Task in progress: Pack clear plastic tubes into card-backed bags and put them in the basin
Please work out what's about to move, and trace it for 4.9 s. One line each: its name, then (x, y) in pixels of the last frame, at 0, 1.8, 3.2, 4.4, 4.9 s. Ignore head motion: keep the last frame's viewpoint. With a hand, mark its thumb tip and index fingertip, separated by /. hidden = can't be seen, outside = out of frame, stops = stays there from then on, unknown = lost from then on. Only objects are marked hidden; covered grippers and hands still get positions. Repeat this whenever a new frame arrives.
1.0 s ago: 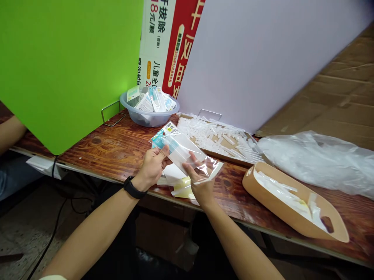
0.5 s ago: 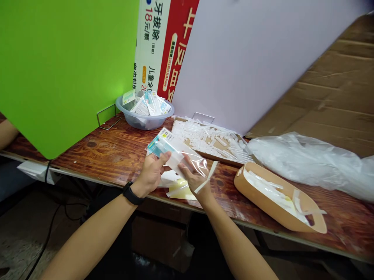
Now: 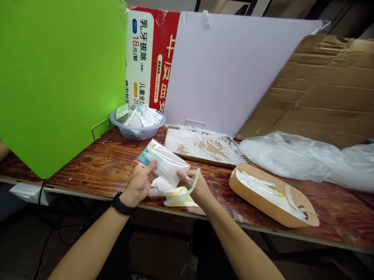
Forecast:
clear card-backed bag: (164, 162) (170, 180) (190, 166) (178, 161) (178, 173)
right hand: (177, 170)/(177, 183) (187, 170)/(183, 175) (180, 177)/(175, 175) unknown

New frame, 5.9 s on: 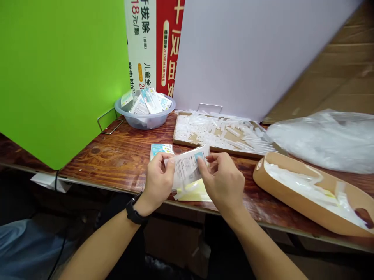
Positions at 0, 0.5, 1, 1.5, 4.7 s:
clear card-backed bag: (187, 166) (197, 187) (199, 178) (177, 150) (154, 98)
left hand: (174, 158)/(175, 161) (191, 173)/(193, 172) (192, 176)/(197, 161) (170, 153)/(164, 142) (155, 107)/(148, 108)
right hand: (202, 158)/(207, 159) (193, 169)/(195, 178) (202, 165)/(200, 160) (184, 190)/(176, 193) (303, 157)/(297, 152)

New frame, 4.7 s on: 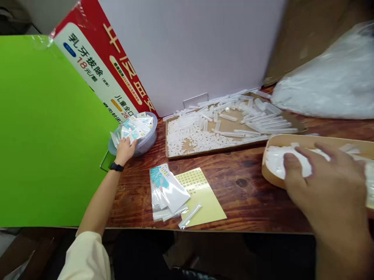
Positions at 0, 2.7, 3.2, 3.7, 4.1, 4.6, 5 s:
clear card-backed bag: (134, 129) (132, 138) stops
bunch of clear plastic tubes: hidden hidden hidden (193, 151) (179, 192) (161, 198) (160, 198)
right hand: (288, 156)/(288, 143) (216, 127)/(216, 123) (204, 129)/(206, 128) (180, 154)/(188, 154) (166, 195)/(172, 192) (150, 208)/(151, 183) (149, 201)/(143, 184)

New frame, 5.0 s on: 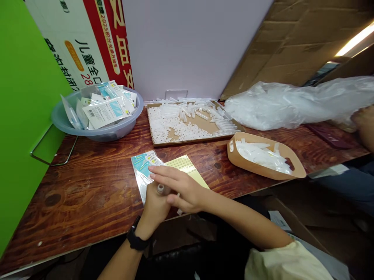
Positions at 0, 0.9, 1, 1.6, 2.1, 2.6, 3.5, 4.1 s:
bunch of clear plastic tubes: (162, 190) (155, 179) stops
left hand: (177, 187)/(172, 191) (169, 182)/(162, 183) stops
right hand: (167, 194)/(151, 173) (176, 135)/(175, 135) (177, 134)/(174, 134) (174, 129)/(173, 129) (177, 130)/(174, 130) (176, 130)/(174, 131) (178, 137)/(175, 138) (177, 140)/(174, 140)

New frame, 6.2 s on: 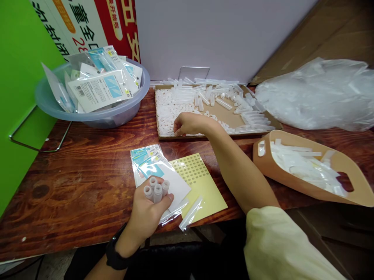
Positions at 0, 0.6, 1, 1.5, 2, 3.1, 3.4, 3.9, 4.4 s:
right hand: (178, 135)/(177, 135) (180, 134)/(178, 134) (184, 128)/(180, 126) (185, 127)/(181, 124) (191, 124)/(185, 123) (184, 125)/(179, 125) (182, 125)/(178, 126) (181, 130)/(179, 131) (180, 134)/(180, 132)

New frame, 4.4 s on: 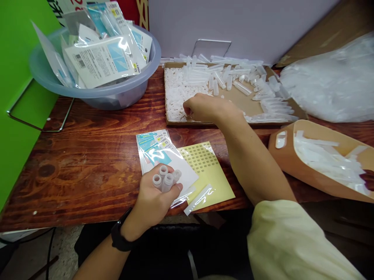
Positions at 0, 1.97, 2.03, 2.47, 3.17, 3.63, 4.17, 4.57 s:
bunch of clear plastic tubes: (165, 179) hidden hidden hidden (175, 182) (213, 193) (217, 190) (213, 188)
right hand: (190, 119)/(190, 117) (198, 111)/(197, 112) (197, 112)/(196, 112) (199, 109)/(199, 110) (259, 184)/(254, 179) (250, 213)/(250, 213) (246, 198)/(233, 193) (242, 194)/(229, 197)

